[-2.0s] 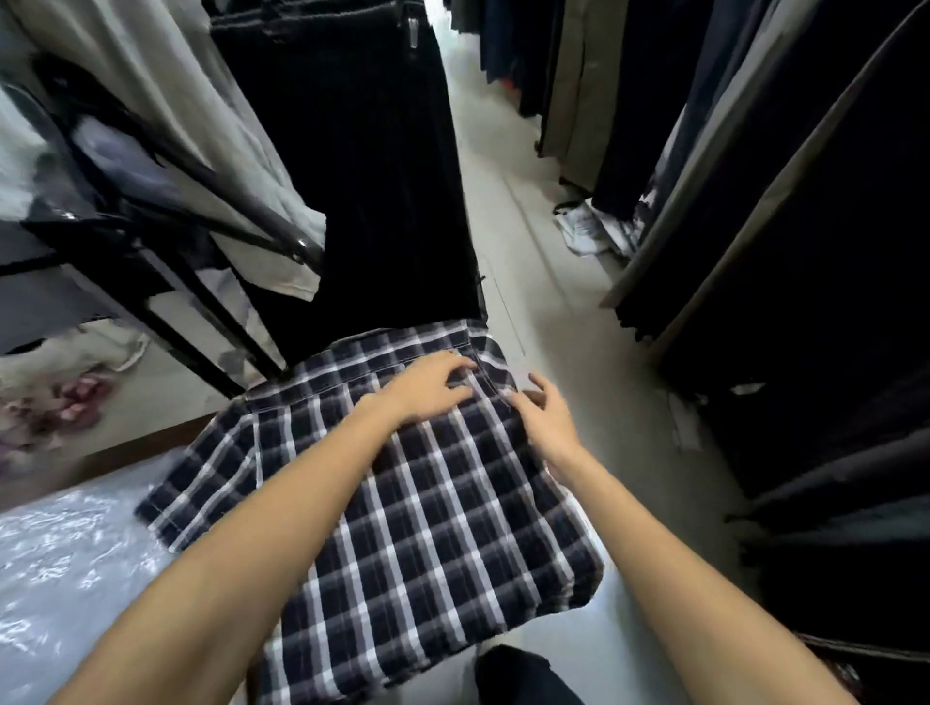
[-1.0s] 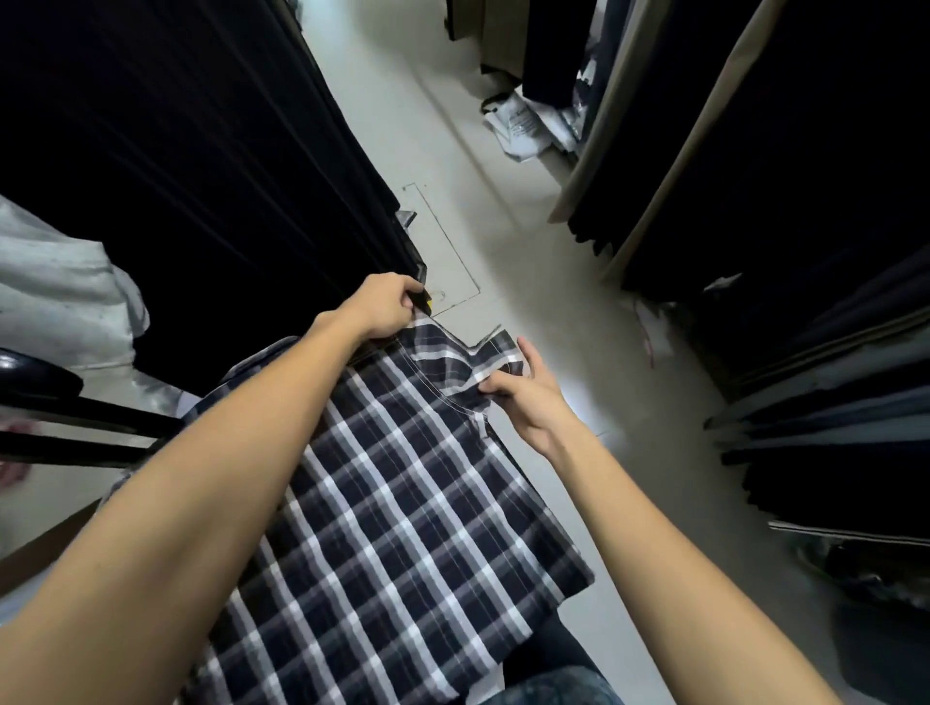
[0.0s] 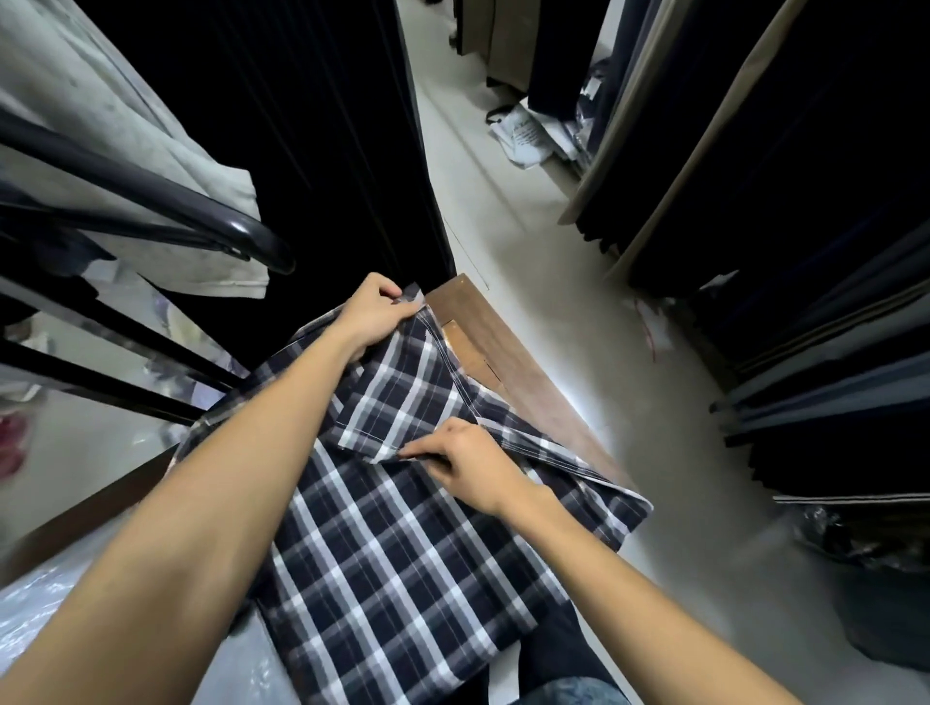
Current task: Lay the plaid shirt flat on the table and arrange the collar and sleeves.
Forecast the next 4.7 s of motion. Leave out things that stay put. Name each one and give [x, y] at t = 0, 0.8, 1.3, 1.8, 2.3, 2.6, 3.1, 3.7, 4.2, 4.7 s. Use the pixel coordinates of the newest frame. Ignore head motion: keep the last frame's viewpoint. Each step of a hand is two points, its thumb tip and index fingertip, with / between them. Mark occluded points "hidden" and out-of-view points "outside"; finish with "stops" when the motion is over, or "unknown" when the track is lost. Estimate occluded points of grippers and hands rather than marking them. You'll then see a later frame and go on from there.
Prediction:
dark plaid short-sleeved shirt: [385, 523] [383, 518] [398, 510] [377, 517] [373, 511] [373, 512] [370, 508] [373, 510] [375, 513] [360, 505]
left hand: [418, 302]/[399, 298] [443, 339]/[426, 312] [451, 349]/[428, 314] [479, 381]/[448, 346] [481, 388]/[451, 350] [481, 392]/[452, 351] [449, 448]/[467, 400] [416, 445]/[463, 403] [408, 463]/[470, 409] [554, 575]/[532, 531]
right hand: [428, 460]/[400, 446] [461, 436]/[476, 387] [542, 467]/[542, 444] [560, 490]/[561, 475] [582, 536]/[587, 528] [605, 573]/[597, 541] [604, 590]/[595, 559] [614, 647]/[585, 597] [634, 688]/[595, 614] [609, 671]/[567, 599]

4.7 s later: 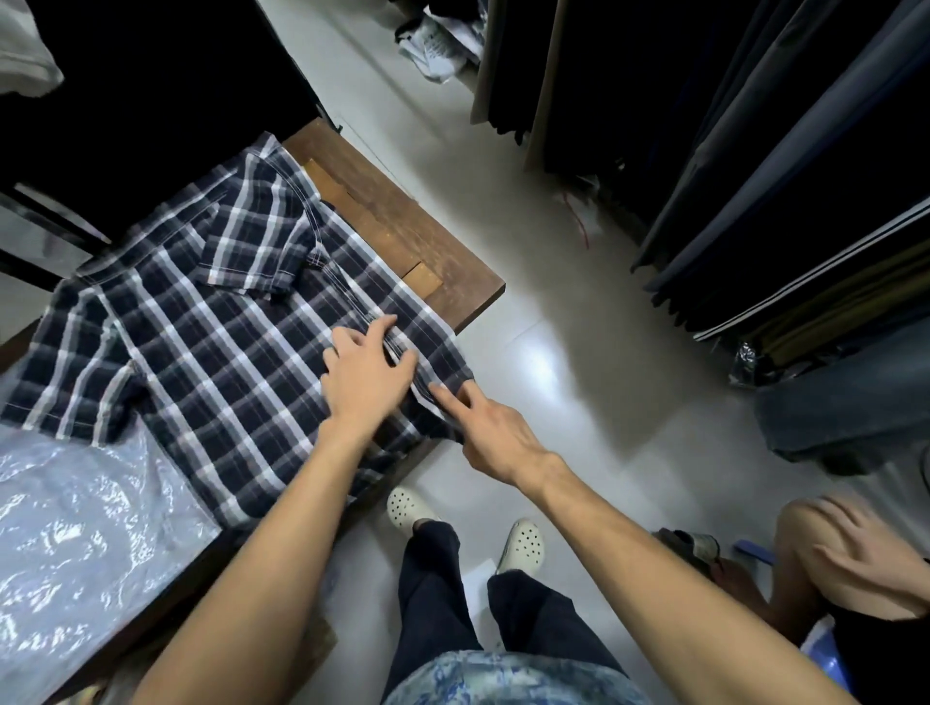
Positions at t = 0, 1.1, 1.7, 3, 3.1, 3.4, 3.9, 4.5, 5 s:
dark plaid short-sleeved shirt: [254, 349] [271, 354] [275, 360] [294, 374] [295, 374] [295, 370] [298, 367] [287, 359] [261, 355]
left hand: [409, 344]/[392, 318] [415, 356]/[395, 307] [415, 359]/[396, 306] [466, 428]/[473, 426] [460, 433]/[470, 425] [486, 450]/[464, 427] [477, 470]/[474, 446] [431, 404]/[434, 405] [280, 375]/[292, 369]
right hand: [483, 433]/[436, 376] [432, 365]/[439, 364] [474, 444]/[467, 427] [517, 464]/[497, 441] [516, 464]/[504, 437] [509, 465]/[503, 441] [492, 478]/[482, 453] [469, 421]/[471, 408] [373, 355]/[376, 353]

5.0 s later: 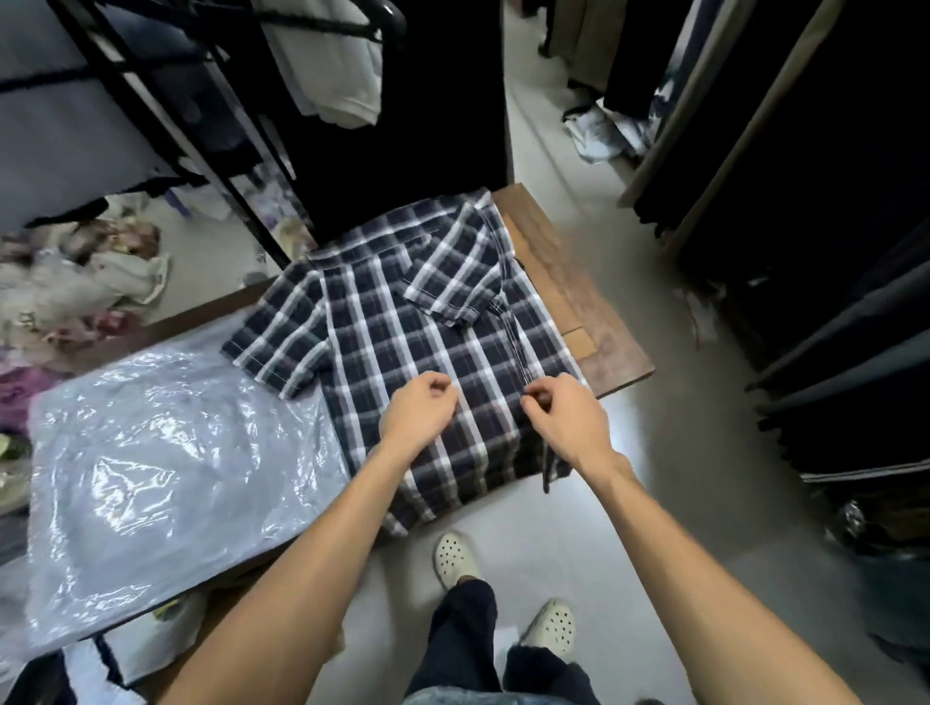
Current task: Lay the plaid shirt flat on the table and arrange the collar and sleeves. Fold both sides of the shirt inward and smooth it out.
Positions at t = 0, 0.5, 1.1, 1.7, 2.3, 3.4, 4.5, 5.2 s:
dark plaid short-sleeved shirt: [433, 363] [411, 351] [404, 333] [429, 322] [449, 319] [459, 337] [451, 340] [452, 340]
left hand: [448, 386]/[454, 383] [315, 325]/[320, 316] [263, 304]/[256, 317] [380, 224]/[386, 235] [429, 220]/[431, 236] [404, 266]/[375, 244] [419, 325]/[391, 268] [403, 326]/[392, 274]
right hand: [526, 394]/[525, 393] [416, 340]/[412, 334] [335, 244]/[347, 266] [385, 213]/[354, 267] [431, 183]/[400, 246] [443, 286]/[444, 254] [415, 291]/[420, 267] [366, 347]/[399, 384]

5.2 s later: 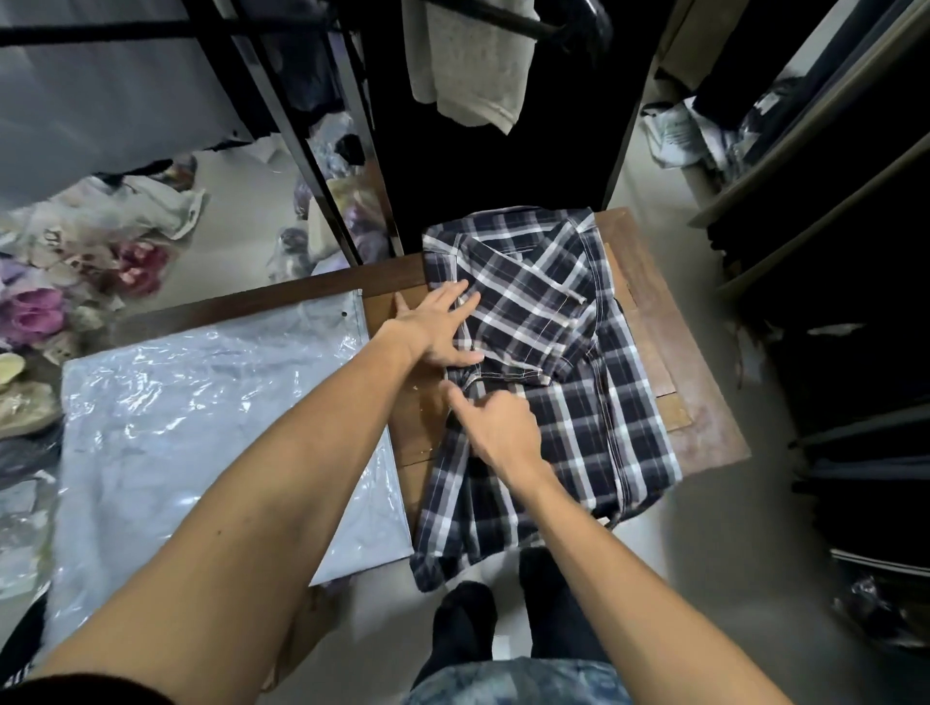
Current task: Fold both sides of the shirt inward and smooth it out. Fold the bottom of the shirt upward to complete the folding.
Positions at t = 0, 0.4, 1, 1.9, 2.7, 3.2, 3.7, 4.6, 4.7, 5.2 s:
dark plaid short-sleeved shirt: [538, 390] [540, 392] [546, 390] [552, 402] [560, 419] [563, 411] [562, 398] [578, 437] [587, 455] [636, 509]
left hand: [481, 358]/[475, 293] [493, 363]/[474, 296] [496, 361]/[475, 294] [507, 397]/[462, 347] [520, 425]/[490, 378] [542, 434]/[517, 386] [567, 557]/[550, 499] [558, 595]/[547, 578] [570, 612]/[559, 597] [587, 682]/[582, 644]
right hand: [446, 385]/[474, 432] [473, 434]/[483, 436] [510, 515]/[499, 503] [525, 540]/[522, 531] [542, 624]/[548, 625] [540, 545]/[559, 570] [615, 550]/[628, 562] [663, 553]/[658, 533] [670, 574]/[656, 554] [741, 595]/[730, 584]

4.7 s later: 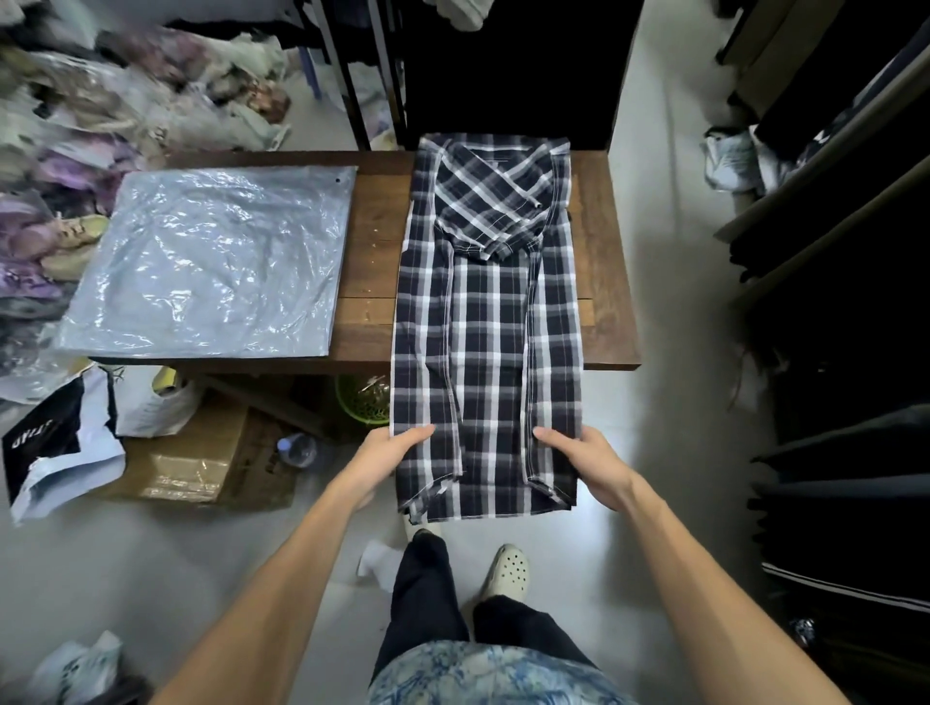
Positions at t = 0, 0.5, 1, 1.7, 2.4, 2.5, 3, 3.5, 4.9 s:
dark plaid short-sleeved shirt: [490, 317] [495, 331] [485, 291] [490, 240] [495, 232] [495, 229] [490, 235] [484, 248] [477, 256]
left hand: [435, 430]/[435, 426] [413, 445]/[420, 419] [396, 376]/[409, 367] [432, 242]/[425, 243] [443, 299]/[413, 270] [440, 294]/[415, 261] [422, 290]/[399, 267] [422, 319]/[407, 325] [395, 363]/[416, 341]
right hand: [536, 436]/[535, 428] [573, 439]/[566, 427] [592, 383]/[575, 358] [567, 241]/[558, 256] [555, 289]/[580, 267] [559, 284]/[575, 258] [554, 282]/[559, 266] [553, 310]/[569, 293] [566, 352]/[541, 336]

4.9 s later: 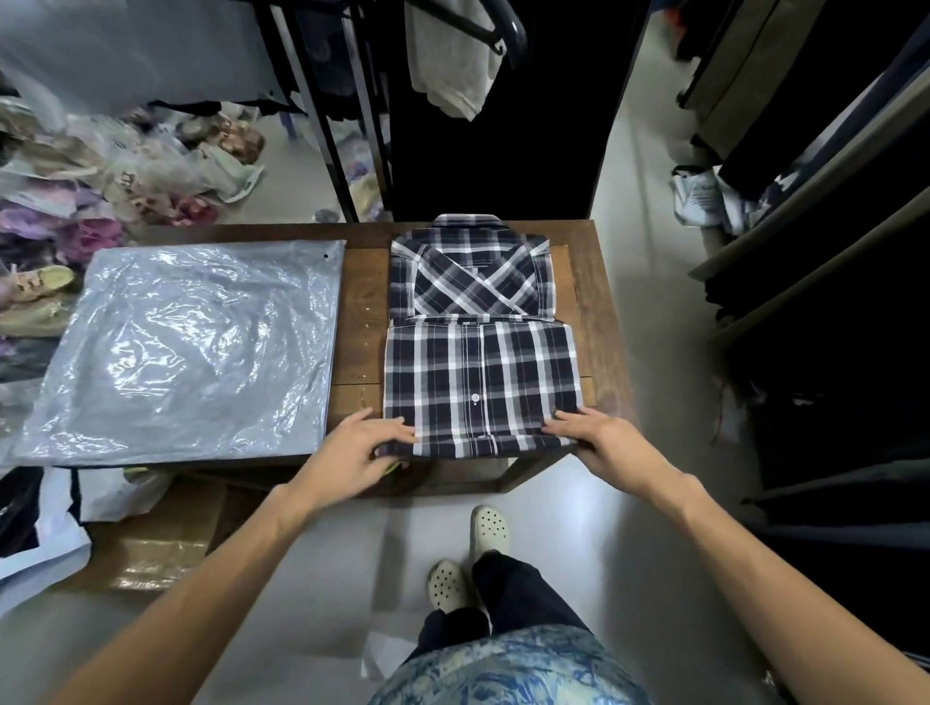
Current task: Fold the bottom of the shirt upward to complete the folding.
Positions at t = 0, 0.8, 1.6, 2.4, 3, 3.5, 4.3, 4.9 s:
dark plaid short-sleeved shirt: [477, 343] [475, 302] [469, 308] [470, 320] [471, 329] stops
left hand: [396, 458]/[418, 436] [399, 257]/[405, 263] [417, 301]/[414, 303] [410, 316]/[403, 331] [398, 308]/[386, 329] [397, 287]/[388, 298] [449, 332]/[423, 303] [449, 296]/[432, 271]
right hand: [571, 439]/[545, 422] [552, 251]/[546, 264] [533, 293]/[543, 302] [554, 301]/[558, 310] [540, 306]/[554, 289] [465, 305]/[476, 281] [472, 334]/[484, 307] [490, 296]/[492, 273]

